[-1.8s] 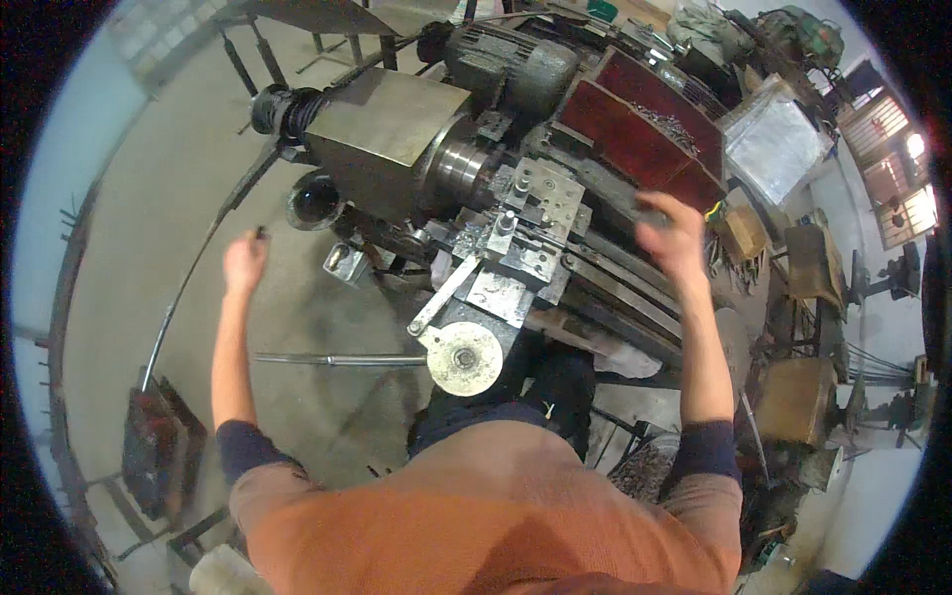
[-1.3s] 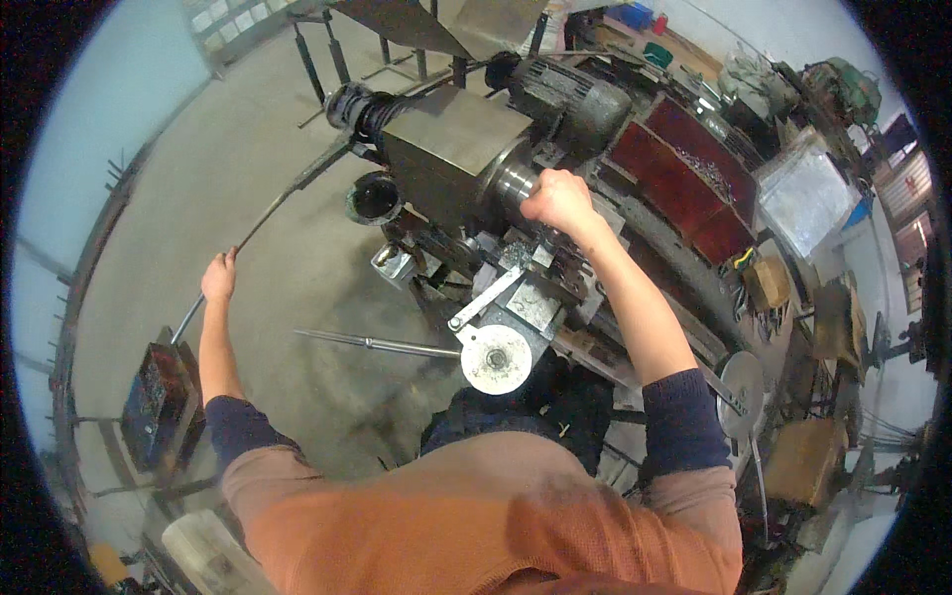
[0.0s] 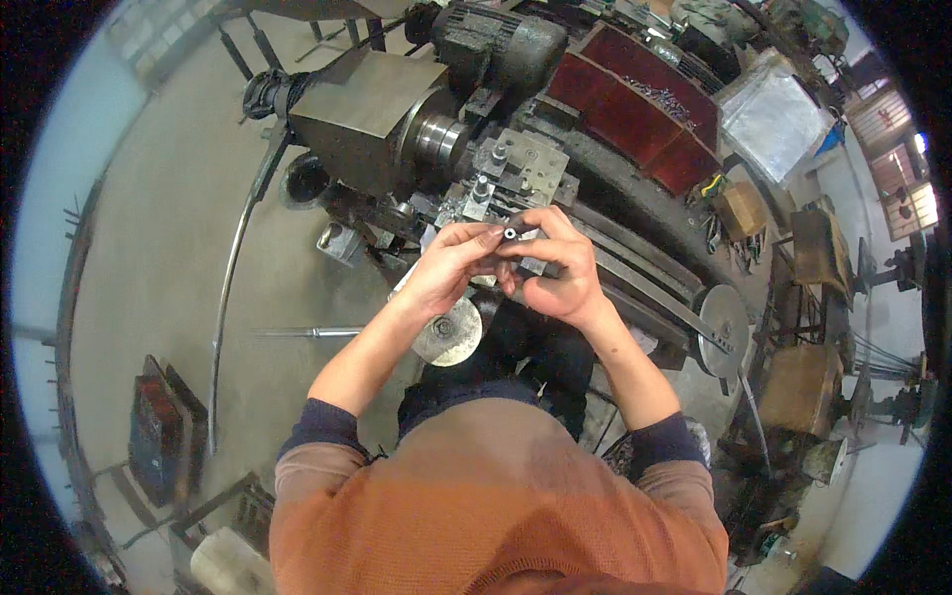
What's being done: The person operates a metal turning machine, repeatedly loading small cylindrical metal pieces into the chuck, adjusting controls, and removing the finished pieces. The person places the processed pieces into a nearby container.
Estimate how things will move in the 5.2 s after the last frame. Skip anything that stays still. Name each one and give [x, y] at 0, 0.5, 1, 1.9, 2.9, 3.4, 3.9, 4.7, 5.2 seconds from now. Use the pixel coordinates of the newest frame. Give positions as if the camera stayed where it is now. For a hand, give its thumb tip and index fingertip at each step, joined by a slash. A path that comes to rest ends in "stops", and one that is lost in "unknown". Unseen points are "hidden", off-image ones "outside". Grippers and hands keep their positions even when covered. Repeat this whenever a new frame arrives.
long curved steel clamping lever: [235, 253] [235, 253] [235, 253] [235, 253] [190, 220] [203, 223] stops
steel lever with pale brass-coloured disc: [415, 333] [415, 333] [415, 333] [415, 333] [415, 333] [415, 333] [406, 331] [406, 328] [407, 312]
small hollow metal cylinder: [510, 234] [516, 231] [499, 215] [495, 147] [513, 160] [484, 162] hidden hidden hidden
left hand: [495, 227]/[513, 243] [489, 220]/[497, 239] [452, 211]/[457, 226] [213, 267]/[204, 247] [192, 235]/[187, 225] [319, 235]/[318, 231] [258, 314]/[257, 312] [252, 300]/[251, 295] [306, 235]/[311, 236]
right hand: [512, 270]/[508, 251] [520, 270]/[508, 241] [496, 230]/[469, 225] [480, 157]/[478, 149] [485, 156]/[479, 145] [715, 285]/[715, 270] [739, 408]/[745, 407] [709, 428]/[717, 428] [733, 410]/[740, 414]

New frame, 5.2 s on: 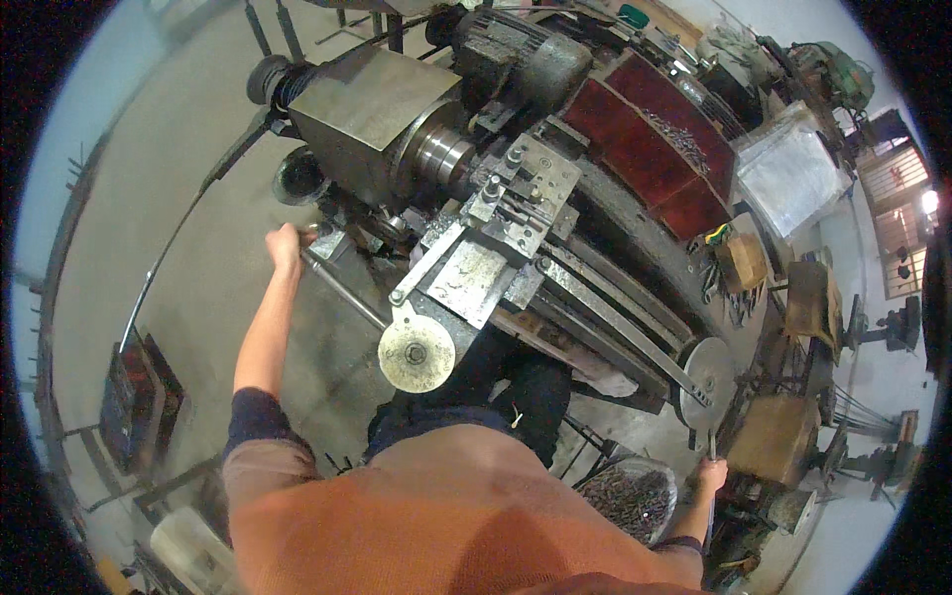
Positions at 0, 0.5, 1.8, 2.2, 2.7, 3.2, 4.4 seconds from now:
long curved steel clamping lever: [189, 211] [189, 211] [189, 211] [189, 211] [203, 244] [221, 237] [221, 237]
small hollow metal cylinder: hidden hidden hidden hidden hidden [502, 248] [530, 290]
left hand: [297, 228]/[302, 229] [310, 211]/[318, 211] [338, 238]/[328, 236] [299, 235]/[293, 229] [207, 255]/[194, 265] [342, 234]/[347, 235] [548, 314]/[555, 331]
right hand: [705, 459]/[712, 463] [677, 474]/[684, 480] [677, 445]/[688, 436] [635, 259]/[642, 228] [462, 183]/[468, 173] [505, 315]/[508, 293] [575, 363]/[561, 329]

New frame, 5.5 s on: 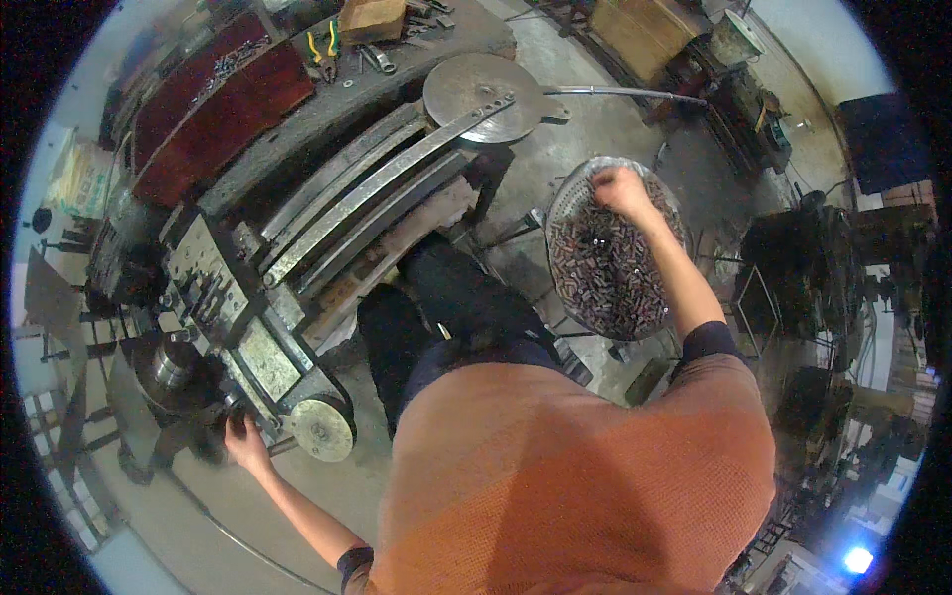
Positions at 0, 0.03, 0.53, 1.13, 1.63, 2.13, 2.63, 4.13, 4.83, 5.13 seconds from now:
steel lever with large grey disc: [541, 91] [541, 91] [541, 91] [541, 91] [541, 91] [541, 91] [541, 91] [541, 91] [548, 90] [583, 84]
steel tool carriage: [213, 283] [213, 283] [213, 283] [213, 283] [213, 283] [213, 283] [213, 283] [213, 283] [213, 283] [238, 245]
small hollow metal cylinder: hidden hidden hidden hidden [400, 241] [288, 326] [188, 334] hidden hidden hidden
left hand: [245, 410]/[232, 407] [244, 411]/[233, 409] [240, 416]/[231, 415] [244, 418]/[239, 417] [253, 377]/[241, 361] [293, 339]/[298, 341] [203, 474]/[191, 466] [267, 438]/[257, 439] [260, 449]/[256, 449] [259, 461]/[251, 464]
right hand: [597, 191]/[592, 181] [595, 202]/[591, 192] [571, 218]/[576, 212] [568, 219]/[572, 206] [449, 261]/[413, 253] [351, 336]/[307, 339] [206, 329]/[195, 326] [239, 256]/[208, 258] [564, 95]/[558, 83] [615, 99]/[614, 83]

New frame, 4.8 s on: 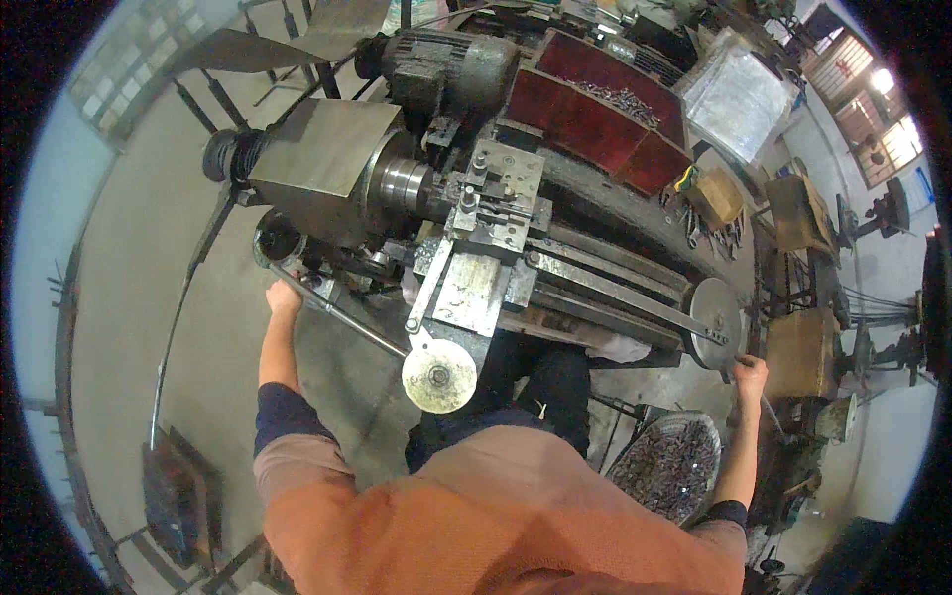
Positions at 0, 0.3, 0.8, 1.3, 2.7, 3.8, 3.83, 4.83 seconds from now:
long curved steel clamping lever: [181, 292] [181, 292] [181, 292] [181, 292] [181, 292] [181, 292] [181, 292] [175, 322]
steel lever with pale brass-coloured disc: [403, 354] [403, 354] [405, 355] [407, 356] [402, 381] stops
steel lever with large grey disc: [739, 357] [745, 369] [730, 369] [725, 374] [727, 372] [737, 362] stops
steel tool carriage: [498, 198] [511, 197] [502, 191] [504, 193] [500, 221] [502, 229] stops
left hand: [297, 291]/[294, 286] [292, 297]/[281, 289] [302, 262]/[303, 261] [303, 261]/[303, 260] [265, 366]/[262, 363] [307, 293]/[298, 287] [311, 291]/[303, 287] [170, 335]/[166, 337]
right hand: [742, 369]/[744, 358] [749, 395]/[758, 385] [723, 435]/[729, 436] [711, 446]/[720, 452] [715, 448]/[719, 456] [714, 404]/[731, 396] [708, 407]/[722, 401] [437, 188]/[446, 184]

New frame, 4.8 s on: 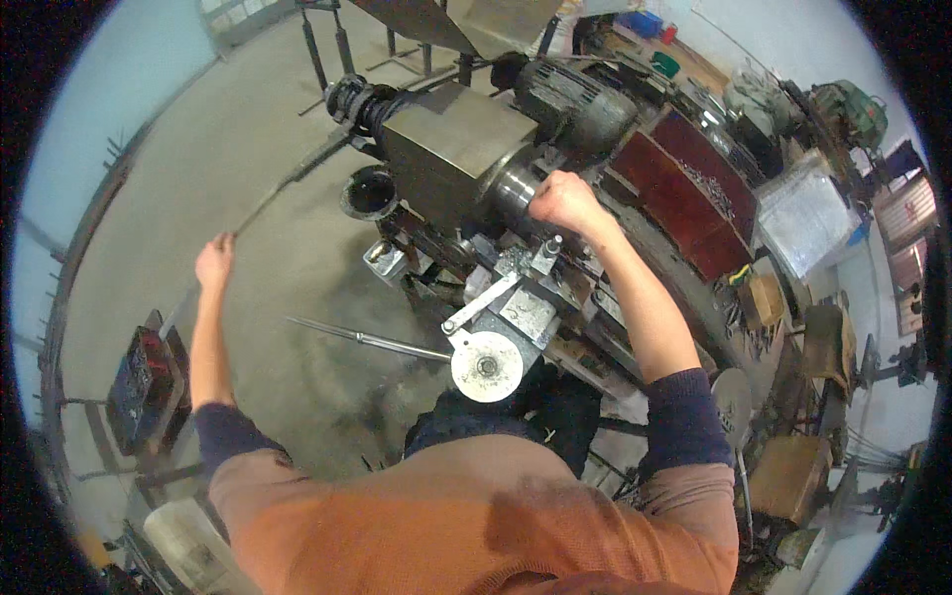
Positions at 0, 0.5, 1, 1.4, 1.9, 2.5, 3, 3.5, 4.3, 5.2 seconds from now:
long curved steel clamping lever: [245, 225] [289, 259] [289, 259] [289, 259] [289, 241] [266, 199] stops
steel lever with pale brass-coloured disc: [449, 358] [449, 358] [449, 358] [449, 358] [449, 358] [449, 358] [449, 358] [450, 356] [452, 352] [456, 338]
steel tool carriage: [562, 265] [562, 265] [562, 265] [562, 265] [562, 265] [562, 265] [562, 265] [571, 258] [570, 252] [582, 232]
small hollow metal cylinder: hidden [538, 213] [558, 255] [550, 209] [558, 212] [567, 216] [546, 212] hidden hidden hidden
left hand: [229, 236]/[223, 237] [353, 227]/[348, 227] [562, 261]/[553, 269] [389, 187]/[384, 185] [278, 274]/[268, 263] [281, 199]/[279, 185] [368, 246]/[372, 237] [293, 301]/[296, 301] [291, 287]/[293, 282] [376, 229]/[380, 231]
right hand: [539, 206]/[546, 205] [564, 237]/[545, 217] [562, 301]/[560, 281] [551, 220]/[553, 212] [544, 217]/[551, 212] [561, 217]/[559, 204] [725, 380]/[730, 367] [729, 490]/[736, 486] [690, 507]/[696, 509] [692, 505]/[696, 514]

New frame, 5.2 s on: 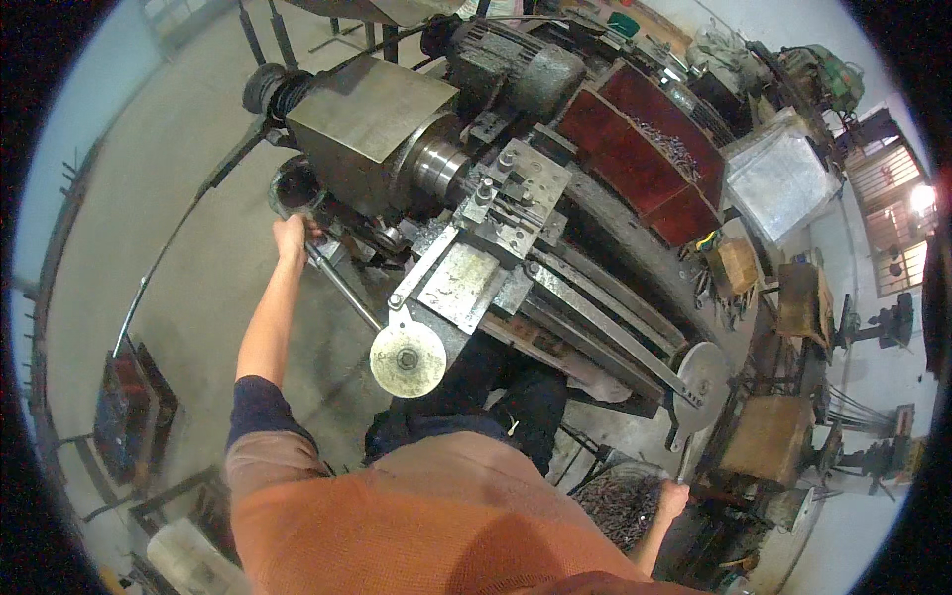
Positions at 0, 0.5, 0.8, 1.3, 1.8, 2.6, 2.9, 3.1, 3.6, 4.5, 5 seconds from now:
long curved steel clamping lever: [187, 213] [187, 213] [187, 213] [187, 213] [193, 200] [215, 239] [217, 227] [221, 224] [216, 230] [209, 288] [209, 288]
small hollow metal cylinder: hidden hidden hidden hidden hidden [528, 250] [561, 315] [569, 310] [583, 305] [571, 307] [561, 325]
left hand: [303, 219]/[308, 221] [305, 214]/[311, 216] [284, 222]/[283, 225] [324, 247]/[315, 244] [217, 205]/[210, 195] [210, 276]/[195, 277] [206, 272]/[195, 267] [205, 270]/[194, 270] [204, 272]/[192, 267] [261, 229]/[266, 217] [586, 348]/[596, 319]
right hand: [669, 481]/[674, 490] [716, 456]/[721, 462] [677, 464]/[702, 459] [658, 451]/[670, 443] [498, 206]/[494, 178] [550, 327]/[542, 284] [591, 392]/[589, 346] [602, 390]/[600, 347] [605, 372]/[611, 335] [589, 365]/[581, 330] [570, 400]/[566, 361]

